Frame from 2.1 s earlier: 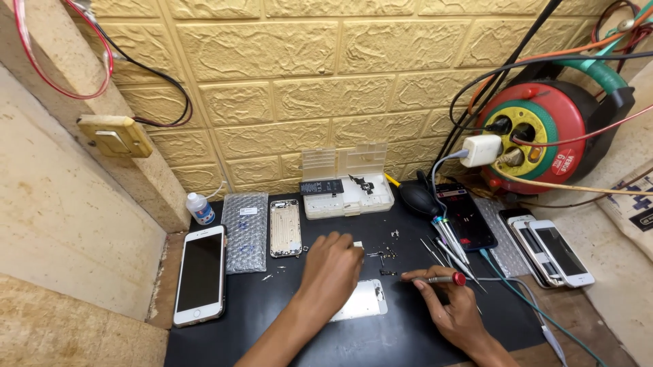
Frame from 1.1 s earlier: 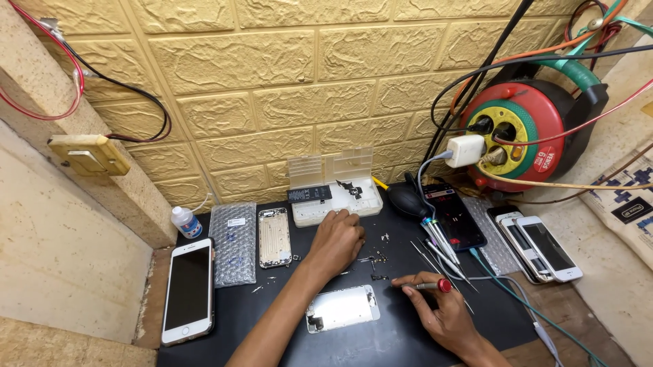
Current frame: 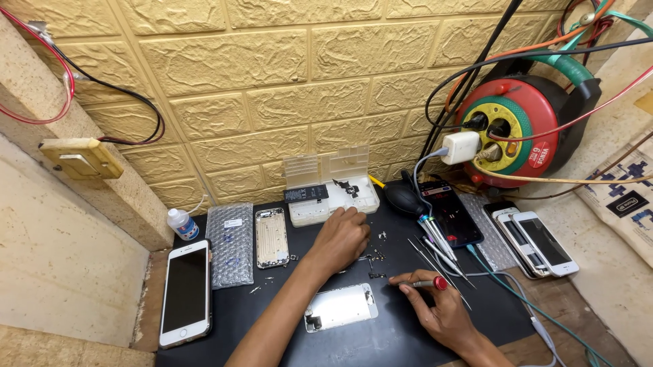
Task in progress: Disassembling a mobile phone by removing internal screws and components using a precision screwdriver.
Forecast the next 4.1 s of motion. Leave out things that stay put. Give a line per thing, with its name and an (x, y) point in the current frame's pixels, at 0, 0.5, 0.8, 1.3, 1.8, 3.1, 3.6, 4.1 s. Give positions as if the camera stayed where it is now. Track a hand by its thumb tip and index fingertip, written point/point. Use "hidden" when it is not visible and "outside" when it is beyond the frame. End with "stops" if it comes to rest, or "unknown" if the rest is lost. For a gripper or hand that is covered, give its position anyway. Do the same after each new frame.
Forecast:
left hand: (365, 238)/(360, 239) (367, 241)/(367, 239) (368, 244)/(369, 245) (371, 234)/(367, 236) (378, 245)/(380, 241) (377, 232)/(378, 232) (370, 242)/(366, 240) (361, 249)/(359, 247)

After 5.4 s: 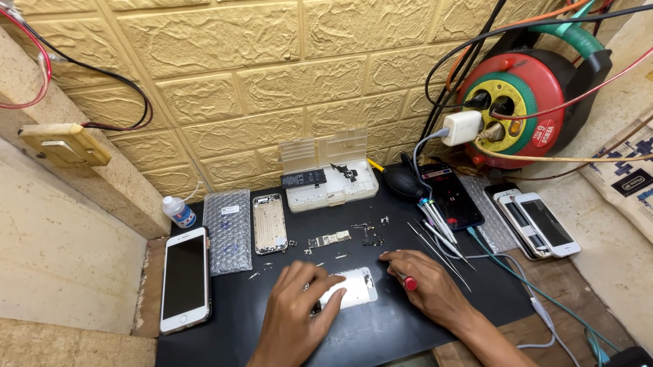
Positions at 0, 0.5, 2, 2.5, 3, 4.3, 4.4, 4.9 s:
red-capped precision screwdriver: (402, 277) (428, 250) (393, 245) (384, 252) (371, 252) (370, 251) (370, 251) (382, 241)
left hand: (345, 289)/(342, 279) (318, 317)/(320, 311) (362, 285)/(363, 273) (362, 290)/(362, 280) (340, 303)/(320, 273) (310, 310)/(298, 281) stops
right hand: (393, 274)/(390, 269) (411, 256)/(409, 248) (381, 261)/(402, 225) (375, 266)/(391, 235) (367, 266)/(373, 231) (369, 265)/(376, 228) (364, 267)/(374, 230) (371, 260)/(389, 215)

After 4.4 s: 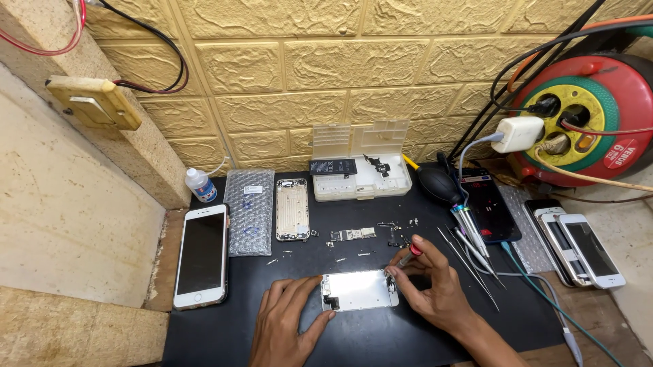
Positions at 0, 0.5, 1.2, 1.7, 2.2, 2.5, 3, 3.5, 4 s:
red-capped precision screwdriver: (405, 259) (419, 250) (412, 255) (410, 256) (414, 254) (436, 236) (423, 245) (420, 250) (444, 242)
right hand: (394, 274)/(414, 238) (403, 269)/(432, 224) (400, 273)/(421, 235) (401, 273)/(419, 234) (401, 272)/(424, 231) (422, 251)/(455, 211) (415, 258)/(432, 227) (413, 261)/(425, 238) (428, 253)/(464, 220)

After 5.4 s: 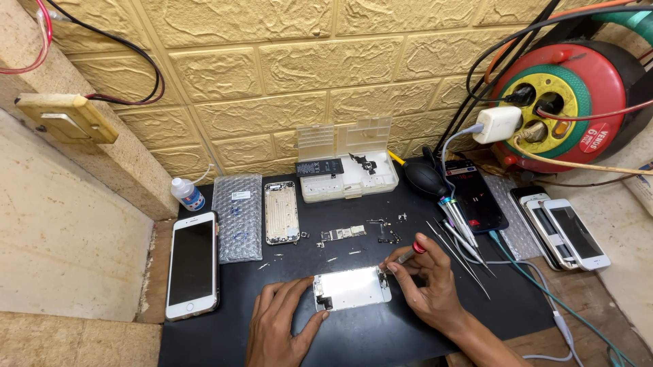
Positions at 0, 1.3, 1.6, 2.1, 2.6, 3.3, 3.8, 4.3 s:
red-capped precision screwdriver: (406, 257) (421, 249) (411, 255) (405, 258) (399, 262) (400, 259) (400, 260) (406, 252)
left hand: (326, 311)/(313, 279) (408, 313)/(384, 278) (410, 315)/(386, 277) (409, 318)/(386, 281) (403, 322)/(384, 286) (340, 315)/(308, 281) stops
right hand: (394, 269)/(417, 237) (404, 261)/(434, 229) (397, 267)/(422, 234) (393, 270)/(414, 238) (391, 273)/(405, 244) (398, 271)/(411, 238) (391, 274)/(410, 240) (394, 268)/(416, 230)

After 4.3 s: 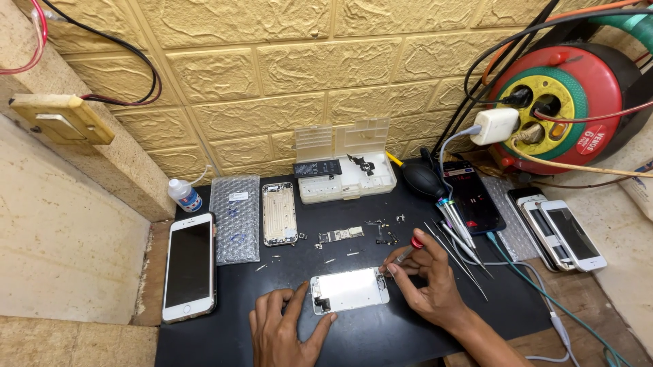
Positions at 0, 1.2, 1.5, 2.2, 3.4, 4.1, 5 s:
red-capped precision screwdriver: (404, 254) (418, 242) (415, 244) (428, 237) (434, 236) (427, 263) (428, 264)
left hand: (333, 314)/(306, 285) (333, 313)/(306, 284) (333, 314)/(306, 284) (333, 313)/(306, 283) (336, 312)/(307, 278) (390, 306)/(380, 280) (391, 299)/(380, 292)
right hand: (392, 270)/(414, 232) (409, 251)/(415, 244) (407, 252)/(410, 242) (418, 245)/(419, 238) (419, 246)/(424, 237) (406, 274)/(412, 267) (406, 273)/(413, 268)

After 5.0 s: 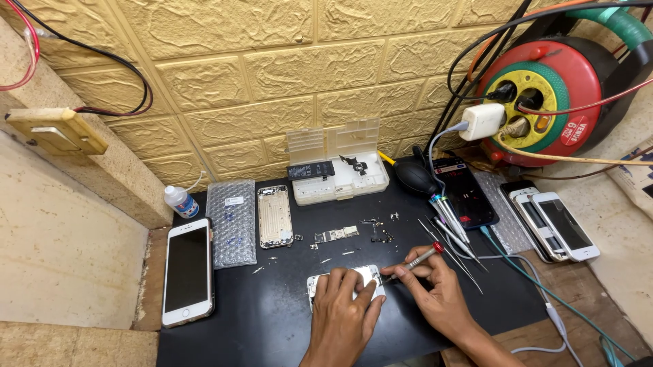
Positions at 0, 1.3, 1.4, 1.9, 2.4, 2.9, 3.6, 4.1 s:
left hand: (383, 296)/(373, 289) (379, 290)/(372, 288) (377, 291)/(371, 289) (377, 291)/(372, 289) (379, 290)/(374, 287) (378, 289)/(372, 284) (379, 288)/(375, 281) (373, 285)/(369, 286)
right hand: (398, 269)/(405, 264) (397, 269)/(405, 266) (399, 269)/(406, 265) (397, 269)/(404, 265) (397, 269)/(404, 263) (402, 266)/(407, 265) (399, 266)/(407, 261) (411, 260)/(417, 256)

